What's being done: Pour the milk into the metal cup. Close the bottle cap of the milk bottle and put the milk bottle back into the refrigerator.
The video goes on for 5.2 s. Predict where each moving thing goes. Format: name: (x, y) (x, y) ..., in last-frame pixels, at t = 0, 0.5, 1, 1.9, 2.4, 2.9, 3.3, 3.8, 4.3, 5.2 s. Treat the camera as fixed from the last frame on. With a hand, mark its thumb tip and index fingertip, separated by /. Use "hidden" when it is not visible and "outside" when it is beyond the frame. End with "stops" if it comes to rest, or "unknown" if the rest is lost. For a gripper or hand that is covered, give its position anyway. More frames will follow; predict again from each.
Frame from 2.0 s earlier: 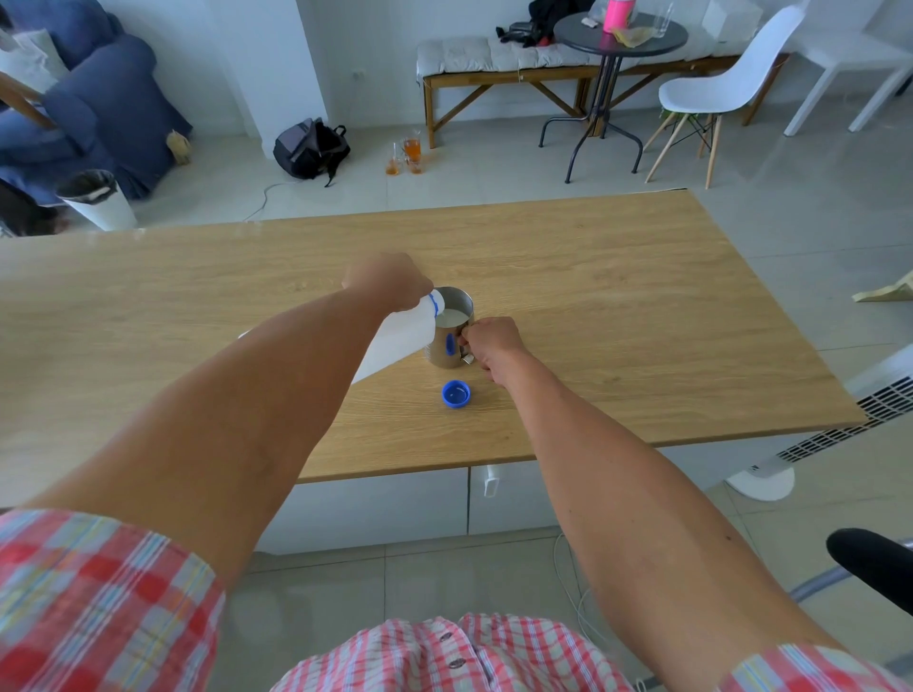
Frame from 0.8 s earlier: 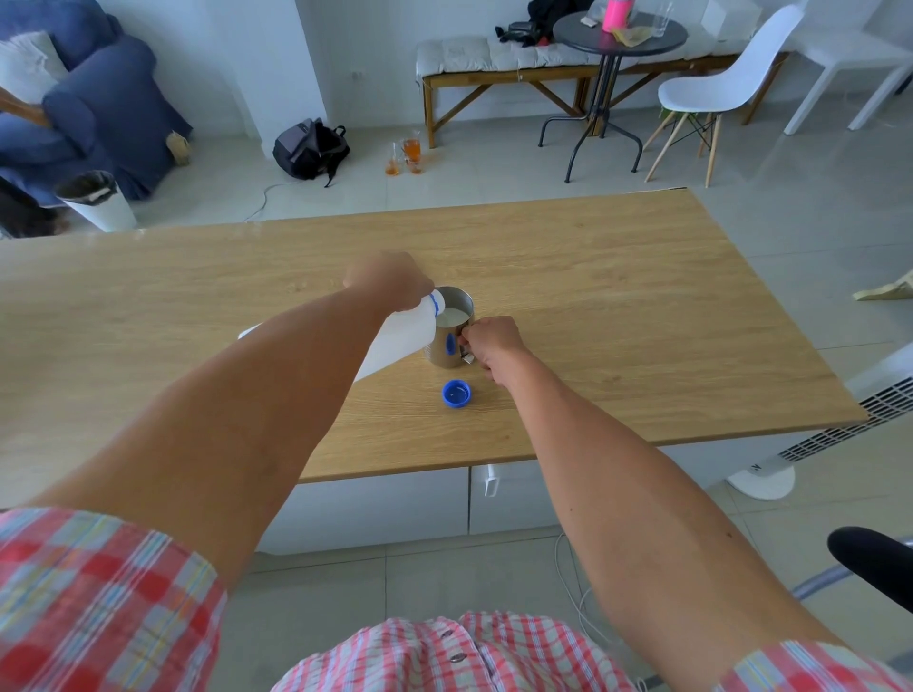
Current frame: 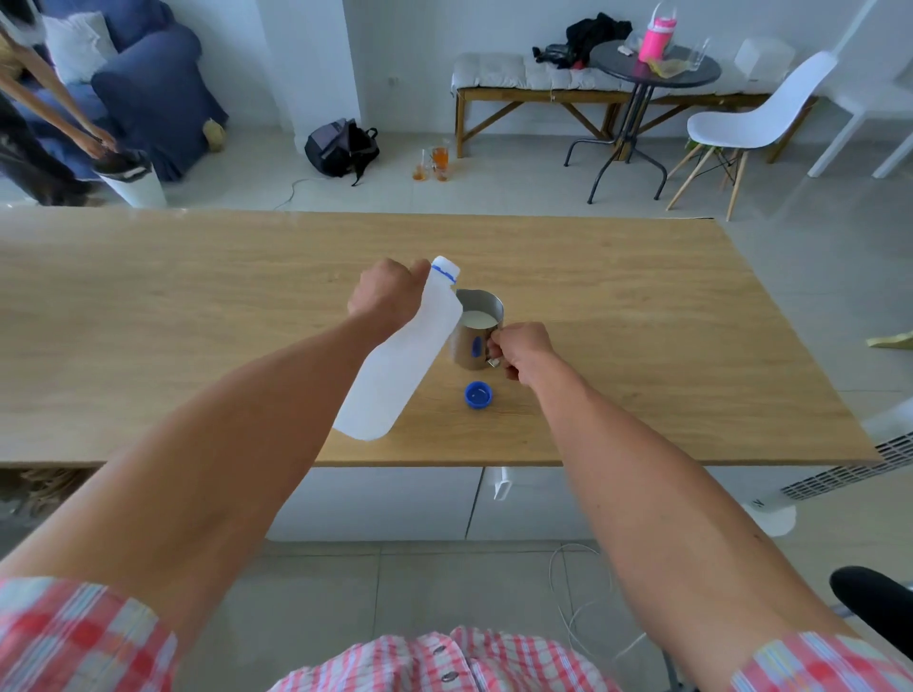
white plastic milk bottle: (401, 352) (407, 334) stops
blue bottle cap: (478, 395) (478, 395) (482, 393) (395, 266) (386, 269) (391, 272) (389, 268) (384, 269) (396, 270) (396, 266)
left hand: (413, 266)/(398, 296) (369, 281)/(365, 320) (360, 296)/(363, 346) (358, 314)/(361, 338) (354, 315)/(361, 338) (353, 315)/(362, 339) (353, 316)/(363, 339) (349, 313)/(360, 338) (353, 314)/(367, 340) (356, 312)/(355, 336)
right hand: (503, 348)/(489, 348) (492, 382)/(513, 369) (469, 404)/(482, 387) (416, 282)/(381, 257) (387, 284)/(405, 269) (411, 294)/(374, 275) (366, 284)/(398, 275) (368, 273)/(400, 273) (369, 268)/(417, 284) (432, 343)/(414, 348)

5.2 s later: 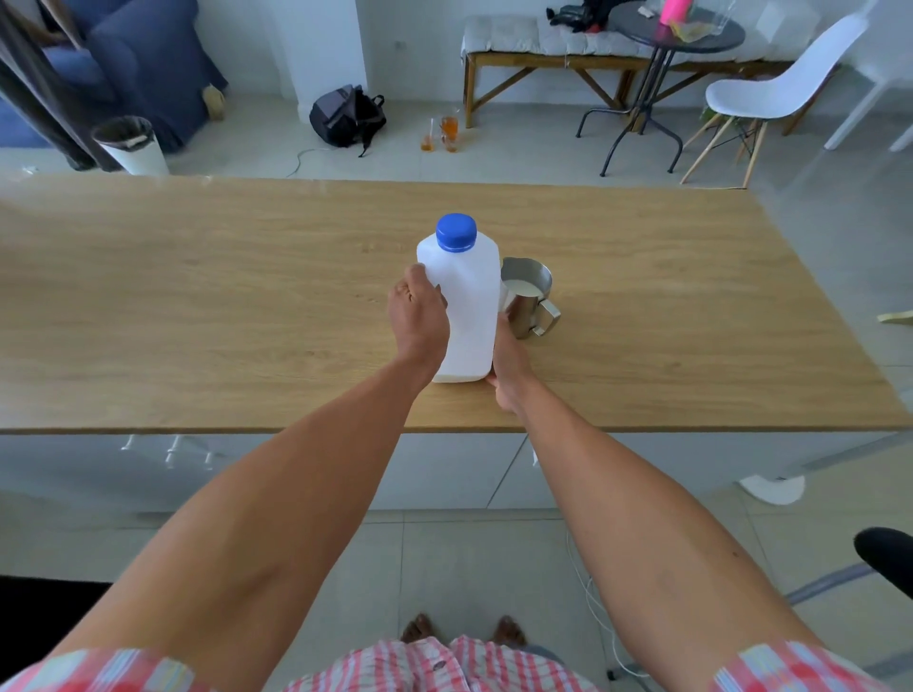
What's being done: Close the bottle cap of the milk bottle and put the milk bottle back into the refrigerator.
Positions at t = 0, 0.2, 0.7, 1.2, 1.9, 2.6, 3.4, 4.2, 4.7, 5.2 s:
white plastic milk bottle: (462, 304) (466, 306) (413, 341) (143, 602) hidden hidden hidden hidden hidden hidden
blue bottle cap: (456, 231) (461, 232) (387, 263) (8, 541) hidden hidden hidden hidden hidden hidden
left hand: (422, 277)/(426, 300) (423, 281)/(428, 306) (362, 329)/(385, 356) outside/(79, 686) unknown
right hand: (487, 310)/(465, 317) (482, 312)/(461, 322) (442, 347)/(424, 370) (188, 583)/(168, 594) unknown

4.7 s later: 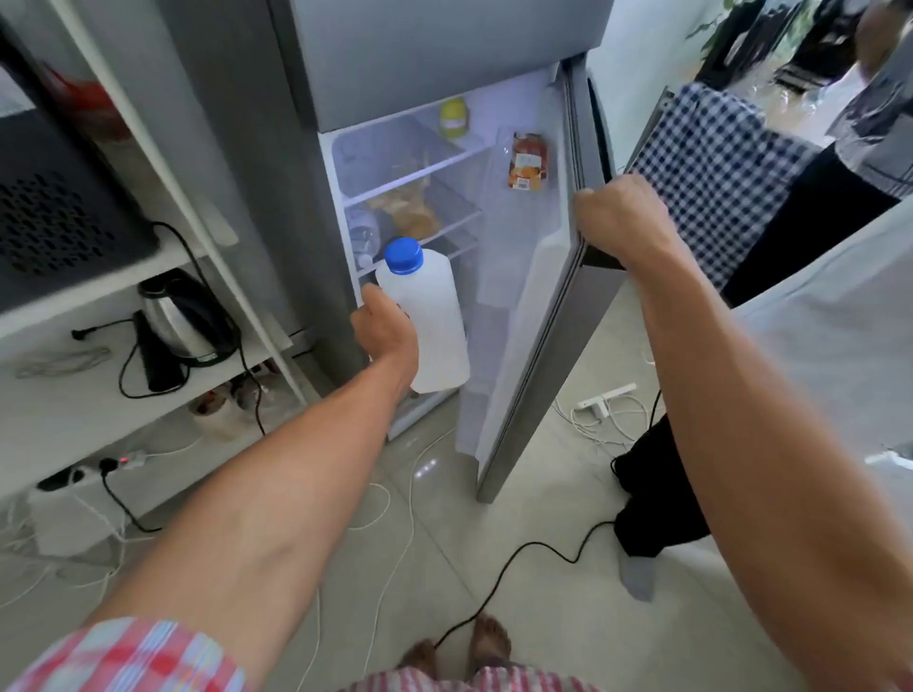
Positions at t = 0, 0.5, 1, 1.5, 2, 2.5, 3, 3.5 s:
white plastic milk bottle: (427, 320) (496, 313) (520, 329) (514, 324) hidden hidden hidden hidden
blue bottle cap: (404, 255) (456, 279) (516, 286) (516, 281) hidden hidden hidden hidden
grey lower refrigerator door: (549, 293) (589, 270) (609, 254) (640, 262) (564, 245) (499, 238) (523, 216) (532, 210)
left hand: (370, 289)/(398, 303) (445, 310)/(463, 312) (489, 313)/(501, 318) (470, 289)/(485, 298) (396, 228)/(413, 242) (328, 186)/(347, 222) (347, 149)/(342, 177) (340, 151)/(360, 198)
right hand: (590, 197)/(605, 204) (649, 202)/(660, 203) (635, 201)/(645, 200) (594, 227)/(610, 203) (486, 165)/(480, 200) (434, 172)/(441, 141) (430, 188)/(418, 128) (427, 199)/(417, 127)

